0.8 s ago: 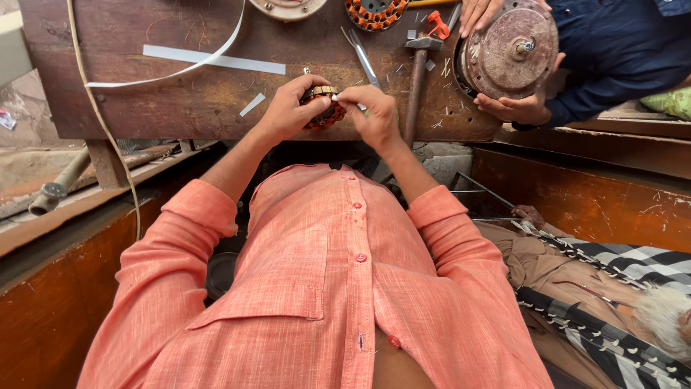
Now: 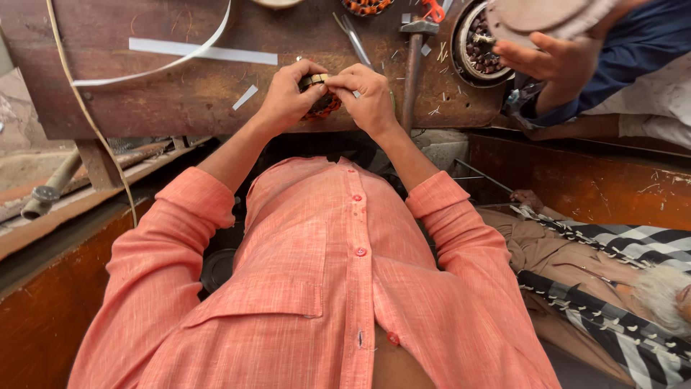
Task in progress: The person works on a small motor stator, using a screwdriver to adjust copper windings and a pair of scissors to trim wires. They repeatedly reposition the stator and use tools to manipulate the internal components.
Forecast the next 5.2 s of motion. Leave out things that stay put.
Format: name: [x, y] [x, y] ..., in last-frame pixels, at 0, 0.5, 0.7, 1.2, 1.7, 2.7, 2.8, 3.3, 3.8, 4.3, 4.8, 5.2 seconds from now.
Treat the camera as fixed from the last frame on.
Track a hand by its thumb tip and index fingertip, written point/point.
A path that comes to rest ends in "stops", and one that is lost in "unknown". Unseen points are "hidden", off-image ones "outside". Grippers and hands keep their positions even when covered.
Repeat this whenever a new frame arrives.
small motor stator with copper windings and shaft: [320, 96] [323, 133] [320, 133] [324, 130] [327, 129] [328, 102] stops
small screwdriver with translucent green handle: hidden hidden hidden hidden hidden outside outside outside outside [408, 47] [385, 48] [360, 50]
left hand: [329, 85]/[328, 72] [324, 140]/[327, 120] [322, 140]/[324, 125] [324, 135]/[325, 118] [329, 132]/[333, 118] [331, 89]/[331, 76] [332, 88]/[332, 75] [337, 84]/[337, 71] [336, 89]/[336, 76] [338, 95]/[329, 65] [347, 93]/[336, 70] [346, 91]/[337, 71]
right hand: [329, 83]/[323, 74] [328, 135]/[333, 111] [327, 137]/[332, 116] [326, 132]/[332, 109] [328, 129]/[332, 108] outside outside outside [440, 5]/outside [378, 60]/[379, 54] [344, 60]/[351, 51] [332, 73]/[337, 68]

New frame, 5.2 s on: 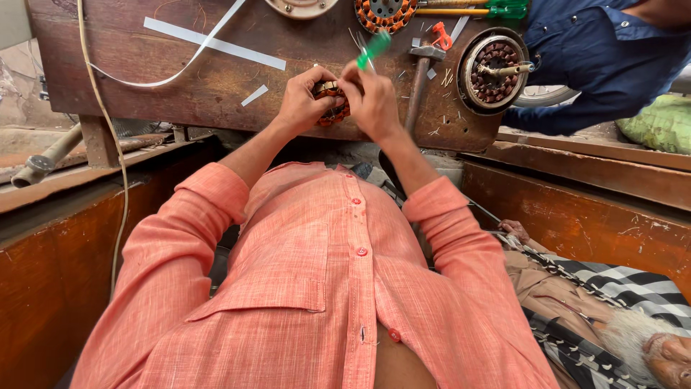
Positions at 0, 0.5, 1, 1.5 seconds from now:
small screwdriver with translucent green handle: [366, 57] [394, 57] [402, 63] [385, 60]
left hand: [348, 96]/[342, 76] [346, 100]/[347, 78] [345, 97]/[338, 71] [339, 96]/[330, 61]
right hand: [336, 77]/[342, 72] [353, 67]/[359, 62] [354, 68]/[360, 62] [340, 65]/[346, 57]

